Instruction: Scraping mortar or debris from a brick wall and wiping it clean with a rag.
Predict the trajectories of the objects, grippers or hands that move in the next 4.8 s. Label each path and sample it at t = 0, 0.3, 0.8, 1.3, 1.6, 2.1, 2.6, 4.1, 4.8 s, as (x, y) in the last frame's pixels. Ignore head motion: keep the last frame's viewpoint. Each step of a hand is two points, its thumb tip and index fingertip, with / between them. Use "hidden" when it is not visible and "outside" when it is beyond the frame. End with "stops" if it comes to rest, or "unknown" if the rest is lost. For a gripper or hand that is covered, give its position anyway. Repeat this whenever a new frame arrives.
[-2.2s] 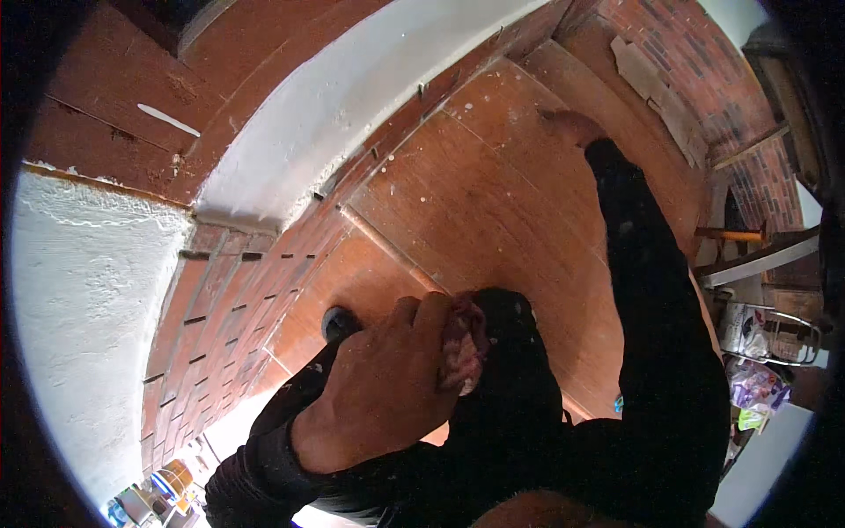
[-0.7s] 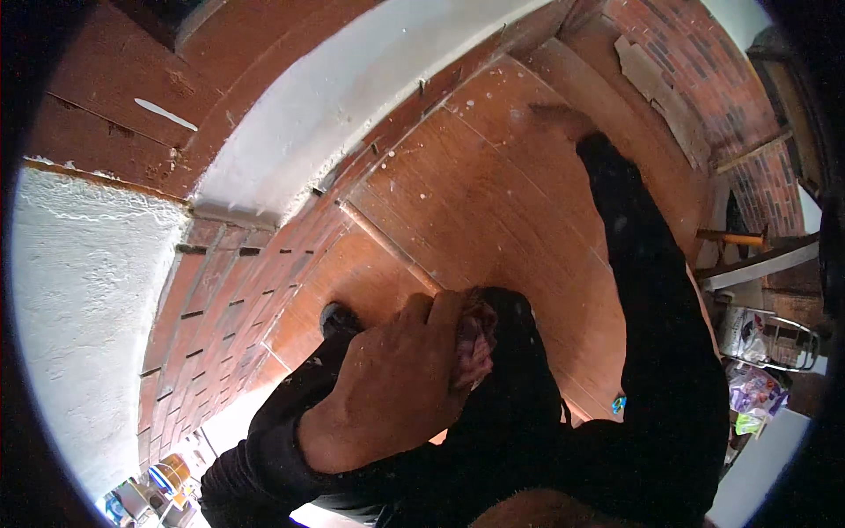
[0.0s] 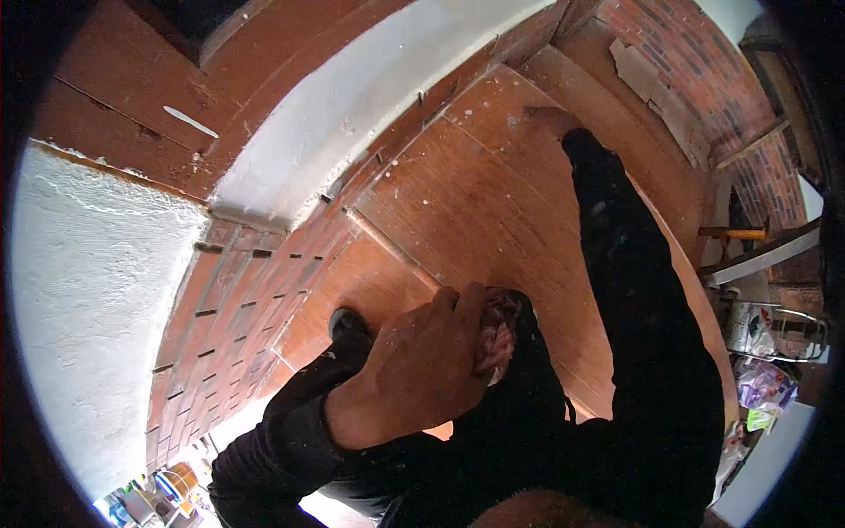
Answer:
pink rag: (496, 339) (483, 341) (482, 341) (469, 337) (474, 341) (465, 337) (491, 338) (486, 345) (474, 349)
dark metal scraper blade: (532, 112) (546, 122) (551, 136) (563, 122) (565, 122) (570, 129) (511, 140) (503, 157) (496, 104)
left hand: (477, 363)/(468, 301) (465, 365)/(458, 301) (469, 365)/(461, 307) (454, 360)/(446, 302) (459, 363)/(451, 305) (461, 362)/(449, 306) (473, 362)/(465, 303) (473, 366)/(461, 310) (457, 378)/(439, 318)
right hand: (527, 120)/(528, 111) (541, 124)/(538, 123) (548, 133)/(549, 126) (562, 131)/(564, 130) (556, 127)/(569, 138) (560, 124)/(566, 126) (512, 163)/(517, 155) (501, 169)/(501, 155) (496, 116)/(498, 114)

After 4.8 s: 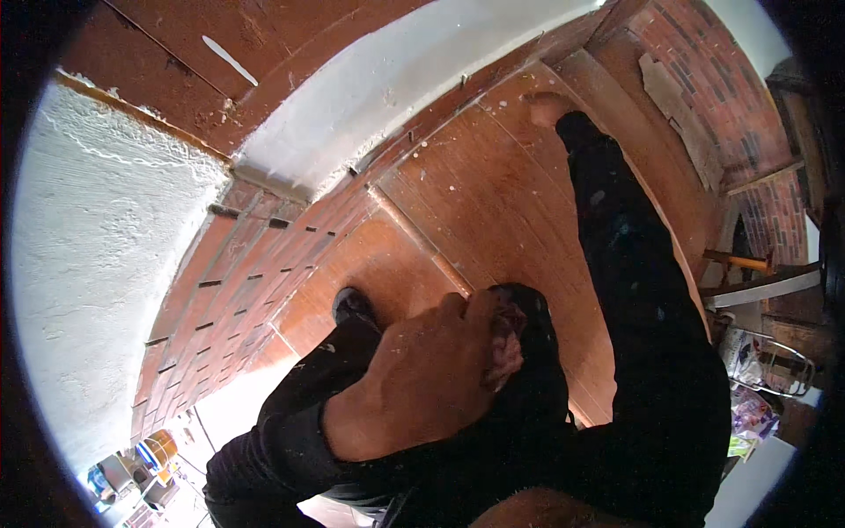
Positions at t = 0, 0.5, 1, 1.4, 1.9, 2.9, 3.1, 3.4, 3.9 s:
dark metal scraper blade: (528, 99) (528, 102) (529, 101) (526, 101) (510, 104) stops
left hand: (486, 374)/(473, 311) (496, 379)/(494, 302) (489, 374)/(484, 305) (497, 371)/(486, 304) (494, 366)/(484, 298) (495, 376)/(487, 306) (494, 376)/(482, 308) (500, 378)/(493, 306) (494, 380)/(489, 305)

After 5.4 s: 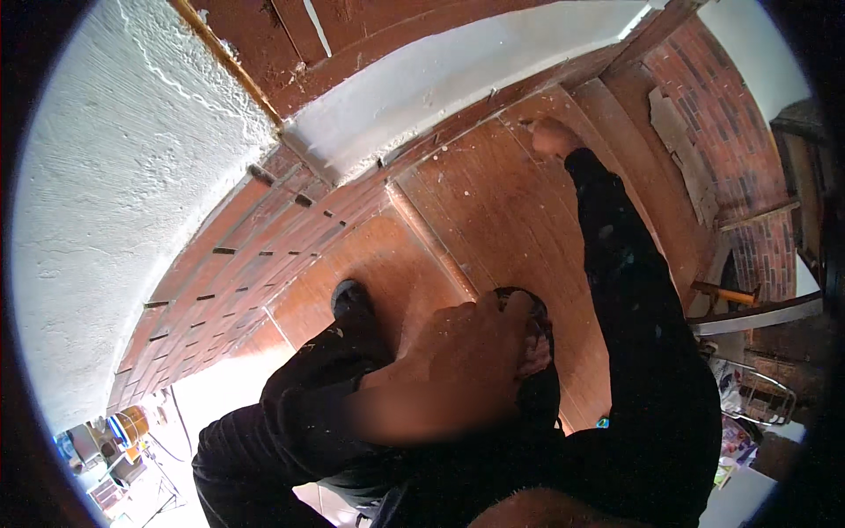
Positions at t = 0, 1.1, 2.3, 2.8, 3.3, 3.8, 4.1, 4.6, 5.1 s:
dark metal scraper blade: (527, 123) (526, 122) (526, 121) (524, 128) (517, 133) (518, 135) (512, 128) (513, 129) (481, 155)
right hand: (533, 140)/(534, 136) (534, 140)/(534, 132) (533, 138)/(532, 136) (530, 141)/(527, 134) (523, 143)/(526, 141) (520, 139)/(522, 136) (518, 139)/(520, 135) (519, 147)/(519, 143) (490, 162)/(487, 158)

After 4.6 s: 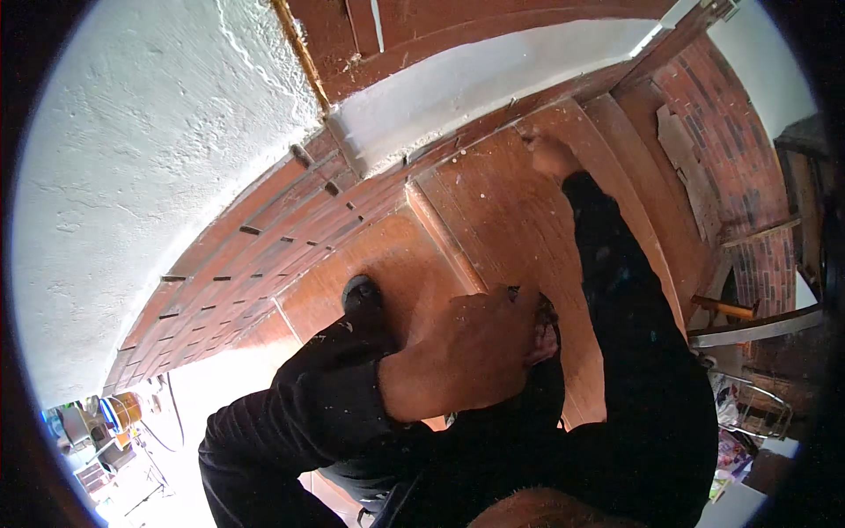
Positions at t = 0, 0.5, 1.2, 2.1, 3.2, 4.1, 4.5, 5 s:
pink rag: (544, 337) (548, 323) (558, 327) (551, 324) (559, 333) (546, 333) (542, 333) (554, 331)
dark metal scraper blade: (527, 139) (497, 161) (484, 153) (481, 147) (488, 190) (464, 157) (472, 161) (473, 160)
left hand: (520, 359)/(516, 303) (528, 350)/(530, 294) (530, 350)/(529, 304) (529, 348)/(525, 298) (523, 353)/(527, 315) (517, 351)/(519, 312) (520, 353)/(520, 312) (527, 349)/(527, 313)
right hand: (532, 156)/(532, 152) (505, 168)/(503, 164) (491, 170)/(494, 168) (486, 163)/(488, 161) (495, 211)/(497, 206) (474, 174)/(473, 170) (482, 171)/(480, 166) (483, 168)/(477, 162)

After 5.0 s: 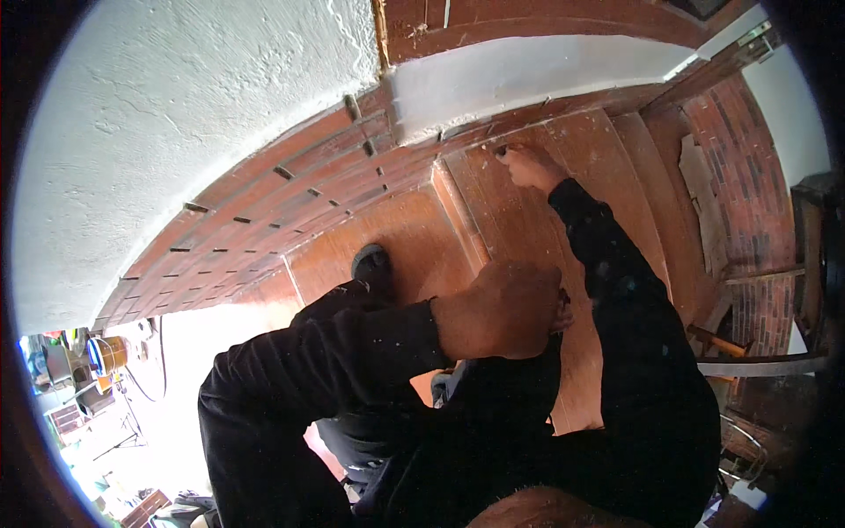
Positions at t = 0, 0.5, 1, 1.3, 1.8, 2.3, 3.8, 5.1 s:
pink rag: (561, 314) (552, 309) (556, 311) (547, 308) (558, 319) (543, 303) (532, 299) (598, 134)
dark metal scraper blade: (500, 150) (496, 153) (487, 148) (490, 173) (485, 176) (470, 156) (515, 231) hidden
left hand: (534, 327)/(538, 294) (522, 324)/(526, 287) (522, 325)/(527, 292) (512, 323)/(518, 290) (521, 330)/(531, 297) (507, 326)/(514, 289) (500, 319)/(508, 280) (672, 297)/(674, 290)
right hand: (509, 159)/(504, 154) (501, 168)/(501, 164) (496, 167)/(492, 163) (496, 184)/(495, 180) (493, 182)/(489, 181) (482, 172)/(472, 160) (513, 183)/(525, 174) (592, 130)/(594, 136)

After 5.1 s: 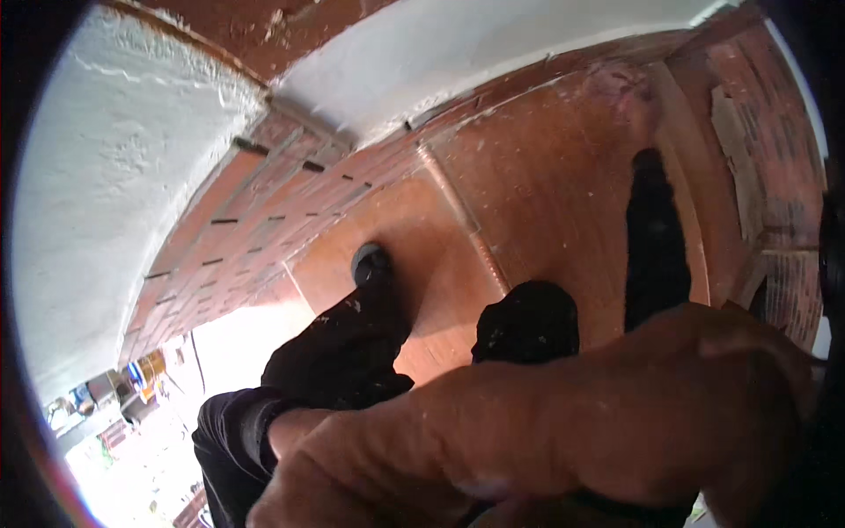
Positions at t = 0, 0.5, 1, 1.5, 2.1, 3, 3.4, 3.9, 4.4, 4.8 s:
pink rag: (621, 90) (513, 123) (519, 110) (632, 116) (608, 163) (536, 97) (401, 234) (426, 153) (412, 142) (389, 155)
left hand: (648, 519)/(682, 456) (650, 512)/(684, 450) (490, 372)/(483, 330) (474, 426)/(474, 388) (459, 429)/(462, 386) (481, 413)/(477, 371) (490, 410)/(489, 367) (482, 392)/(476, 349) (502, 407)/(506, 361) (495, 400)/(489, 361)
right hand: (613, 86)/(616, 92) (522, 114)/(523, 110) (500, 114)/(509, 101) (622, 117)/(621, 116) (594, 181)/(596, 163) (522, 110)/(524, 101) (415, 223)/(408, 207) (426, 128)/(428, 126) (398, 118)/(387, 121) (415, 115)/(444, 104)

